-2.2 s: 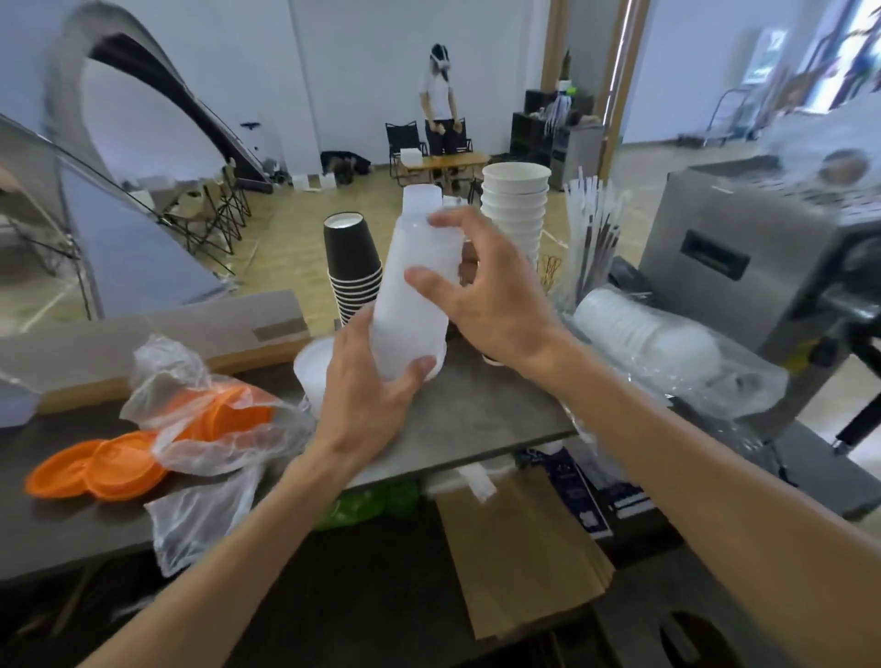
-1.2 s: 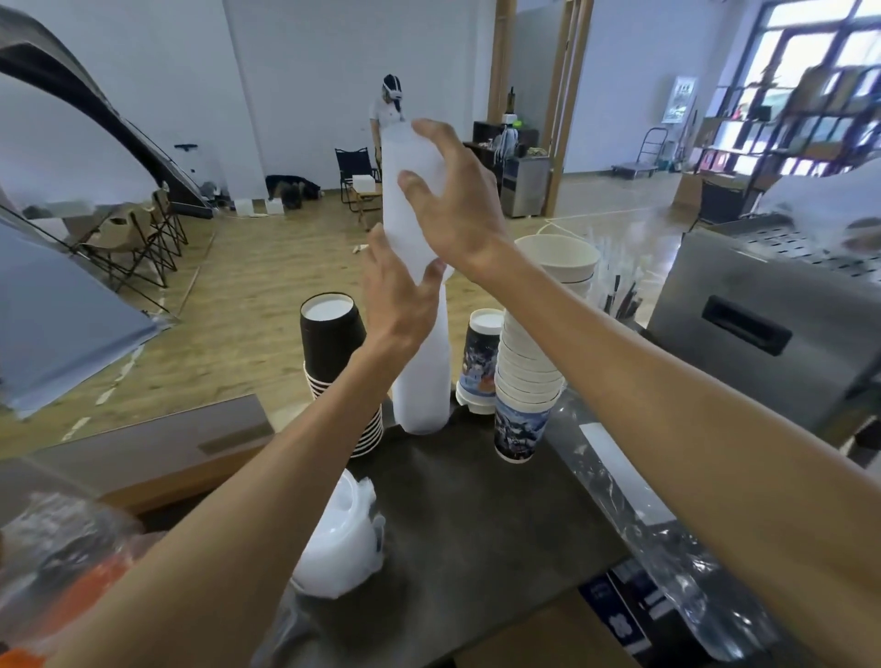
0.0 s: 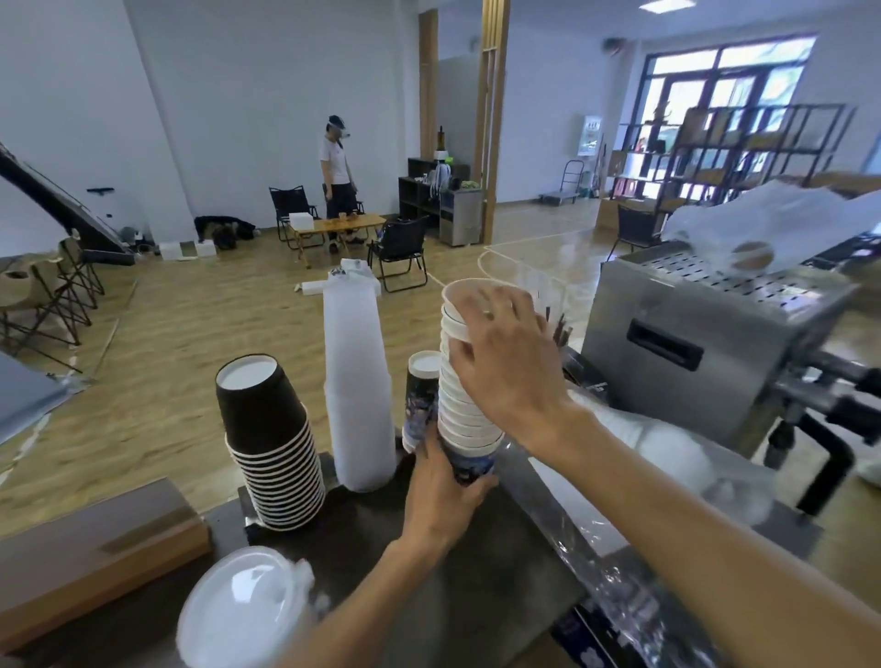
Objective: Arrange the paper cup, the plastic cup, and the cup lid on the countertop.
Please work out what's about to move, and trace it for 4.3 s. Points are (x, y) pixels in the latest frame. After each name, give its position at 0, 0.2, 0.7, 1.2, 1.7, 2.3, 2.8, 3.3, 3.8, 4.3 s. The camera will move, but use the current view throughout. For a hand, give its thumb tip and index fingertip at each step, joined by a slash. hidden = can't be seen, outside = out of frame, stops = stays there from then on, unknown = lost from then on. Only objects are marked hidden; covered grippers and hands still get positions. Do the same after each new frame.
tall stack of blue printed paper cups: (468, 386) (479, 382) (518, 360) (538, 323) (473, 199) (445, 283) (438, 312) (433, 338) stops
translucent plastic sleeve for white lids: (709, 475) (709, 475) (709, 475) (709, 475) (709, 475) (709, 475) (709, 475) (709, 475) (701, 470) (659, 452)
left hand: (501, 478)/(447, 416) (507, 470)/(459, 422) (512, 449)/(477, 418) (529, 338)/(486, 304) (514, 150)/(447, 89) (464, 248)/(420, 215) (452, 289)/(411, 263) (556, 373)/(539, 324) (753, 523)/(686, 455) (646, 664)/(613, 566)
right hand: (455, 342)/(454, 295) (474, 335)/(468, 281) (569, 341)/(549, 258) (550, 349)/(599, 272) (438, 323)/(487, 296) (406, 376)/(441, 370) (410, 402)/(439, 395) (528, 389)/(530, 394) (732, 465)/(730, 445) (655, 507)/(677, 423)

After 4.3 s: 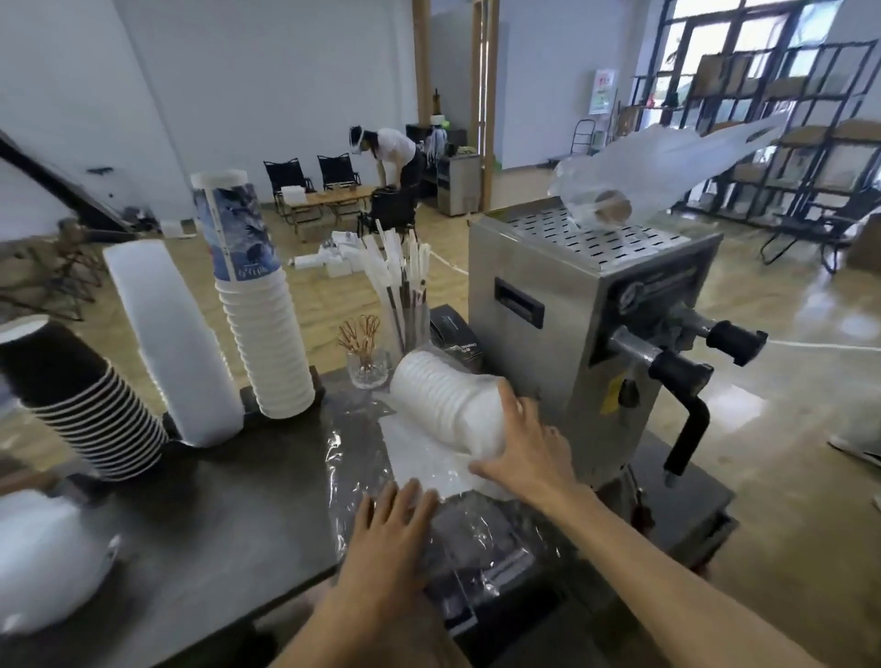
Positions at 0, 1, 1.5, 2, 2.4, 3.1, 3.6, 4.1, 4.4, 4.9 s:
stack of white cup lids: (449, 402) (326, 465) (306, 472) (284, 481) (264, 488) (314, 460) (294, 464) (279, 467) (296, 465) (315, 447)
translucent plastic sleeve for white lids: (471, 409) (345, 464) (321, 475) (293, 488) (269, 500) (348, 466) (352, 447) (342, 449) (354, 449) (353, 442)
large flat clear plastic bag: (434, 503) outside outside outside outside hidden hidden hidden hidden hidden
left hand: (431, 608)/(428, 519) (50, 632)/(89, 603) unknown
right hand: (468, 463)/(505, 380) (391, 486)/(386, 410) unknown

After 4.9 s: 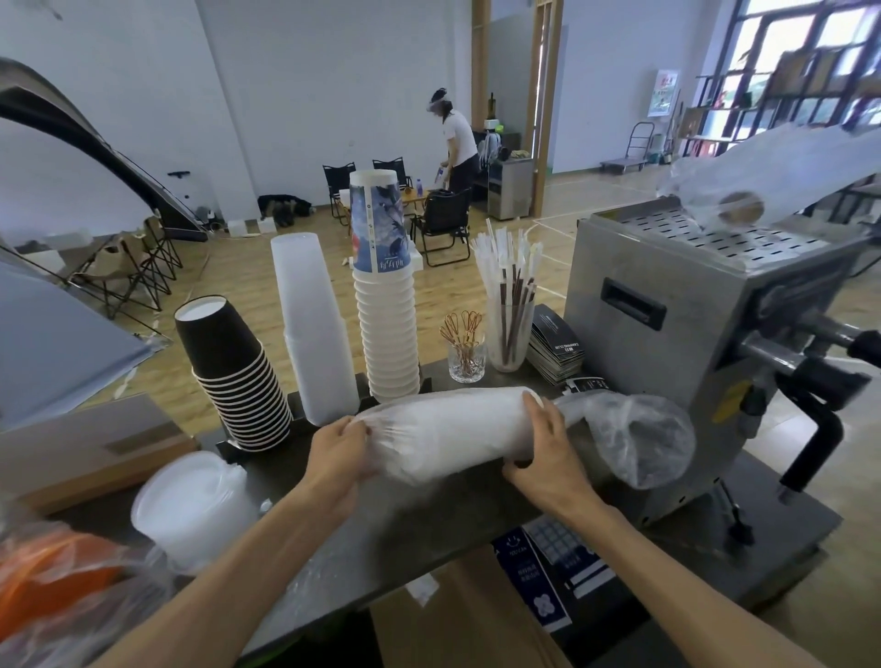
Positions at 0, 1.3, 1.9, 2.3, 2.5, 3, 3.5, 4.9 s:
stack of white cup lids: (452, 431) (447, 451) (417, 473) (397, 473) (354, 484) (361, 485) (380, 483) (465, 446)
translucent plastic sleeve for white lids: (502, 427) (435, 472) (401, 504) (381, 508) (335, 527) (328, 512) (351, 511) (408, 446)
left hand: (365, 436)/(381, 426) (383, 511)/(394, 516) (372, 538)/(387, 559) unknown
right hand: (501, 463)/(527, 391) (452, 484)/(470, 462) (386, 537)/(362, 555) (381, 562)/(371, 571) (365, 568)/(358, 581) (378, 523)/(414, 471) (506, 415)/(513, 395) (515, 419)/(506, 423)

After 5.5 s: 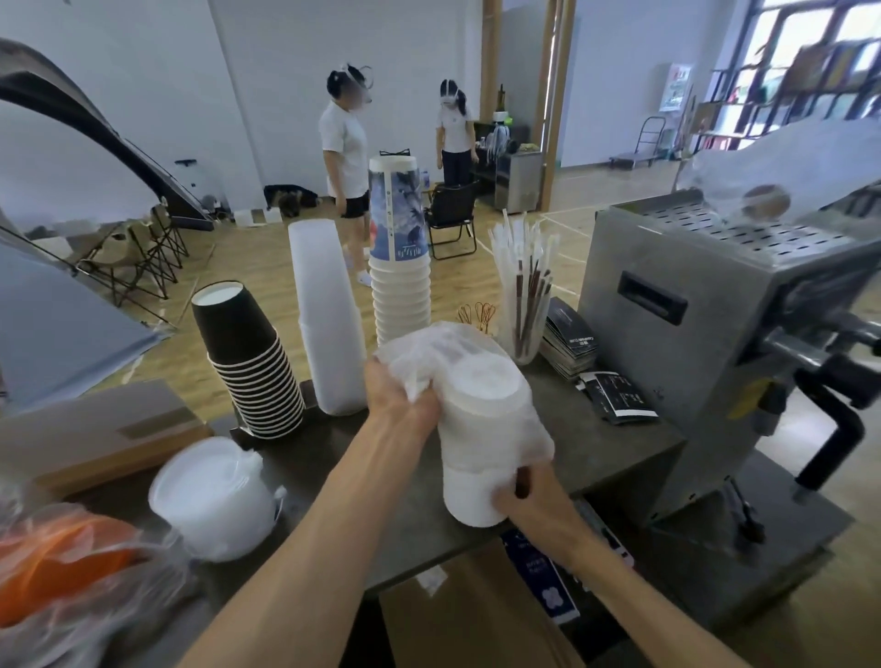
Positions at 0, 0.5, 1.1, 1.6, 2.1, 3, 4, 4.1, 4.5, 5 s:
stack of white cup lids: (483, 441) (481, 419) (497, 367) (489, 377) (473, 362) (447, 378) (476, 384) stops
translucent plastic sleeve for white lids: (444, 376) (421, 324) (315, 434) (336, 450) (336, 450) (336, 426) outside outside outside outside
right hand: (486, 492)/(490, 463) (461, 451)/(489, 391) (495, 421)/(525, 353) (526, 408)/(517, 337) (498, 368)/(496, 288) (443, 365)/(427, 320) outside outside outside outside

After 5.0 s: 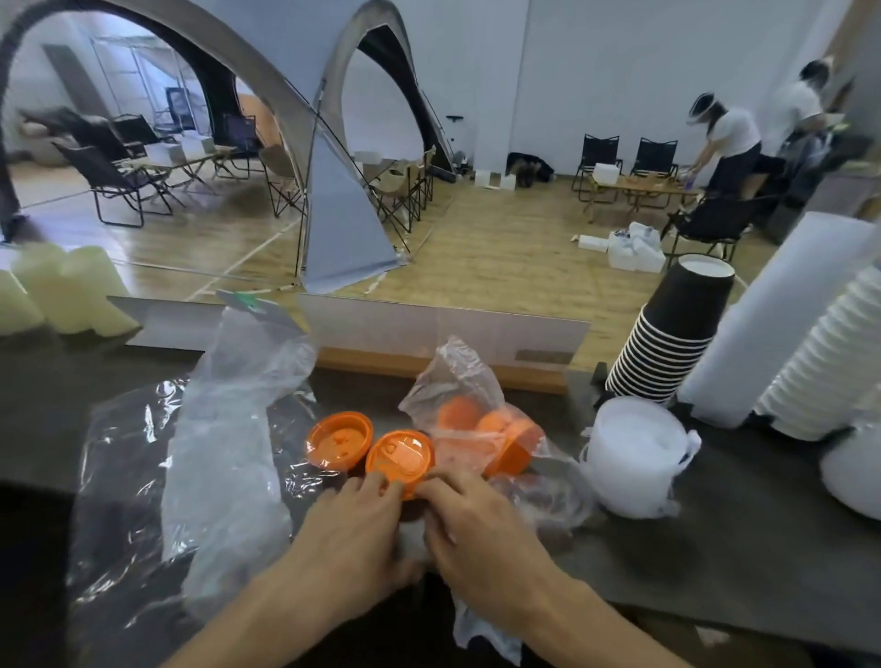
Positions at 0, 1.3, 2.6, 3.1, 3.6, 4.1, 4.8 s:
small stack of orange lids: (339, 441) (282, 432) (321, 465) (315, 477) (291, 491) (303, 513) (294, 509)
small stack of orange lids: (401, 459) (389, 456) (396, 478) (395, 489) (391, 476) (398, 497) (413, 460)
left hand: (429, 559)/(414, 485) (305, 430)/(301, 407) (331, 441)/(358, 430) (353, 469)/(373, 440) (354, 484)/(373, 437) (380, 535)/(379, 444) (343, 510)/(361, 455)
right hand: (421, 511)/(399, 483) (367, 488)/(405, 414) (350, 531)/(401, 421) (356, 531)/(401, 431) (363, 493)/(395, 435) (389, 467)/(388, 438) (437, 436)/(418, 429)

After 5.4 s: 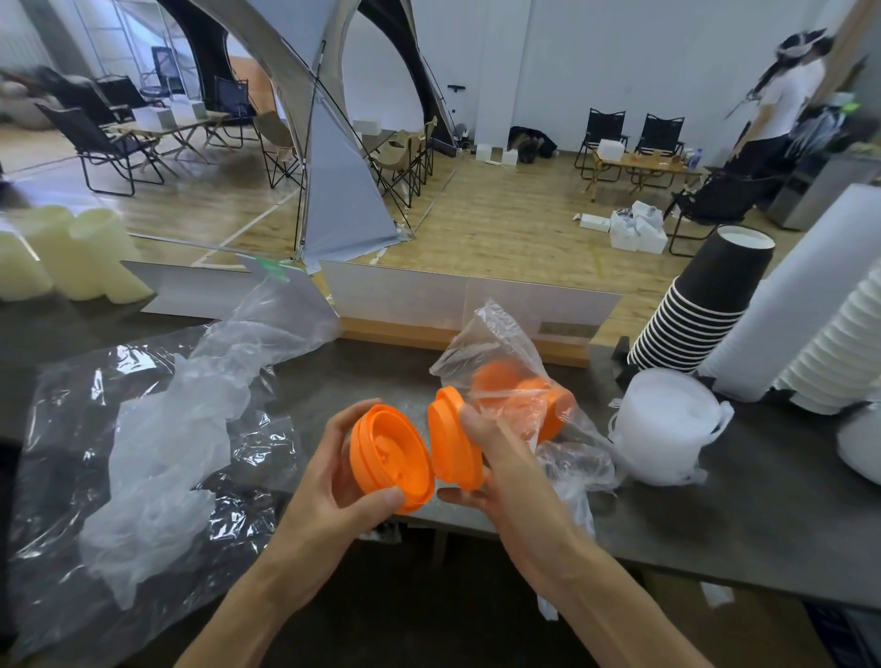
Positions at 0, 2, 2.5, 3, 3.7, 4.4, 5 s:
small stack of orange lids: (391, 457) (483, 377) (398, 350) (437, 345) (478, 423) (447, 448) (489, 457)
small stack of orange lids: (454, 438) (493, 364) (413, 355) (454, 347) (497, 423) (470, 444) (509, 459)
thicker stack of orange lids: (527, 402) (555, 399) (548, 433) (547, 440) (560, 434) (565, 436) (559, 464)
crumpled clear bag for orange lids: (537, 427) (544, 439) (478, 427) (445, 430) (409, 387) stops
left hand: (408, 504)/(383, 408) (472, 331)/(517, 347) (405, 299)/(398, 320) (483, 389)/(453, 308) (530, 479)/(509, 376) (472, 384)/(485, 432) (486, 373)/(510, 379)
right hand: (472, 398)/(459, 400) (528, 460)/(584, 383) (540, 424)/(547, 418) (547, 421)/(560, 408) (557, 400)/(548, 369) (556, 451)/(559, 372) (536, 453)/(542, 410)

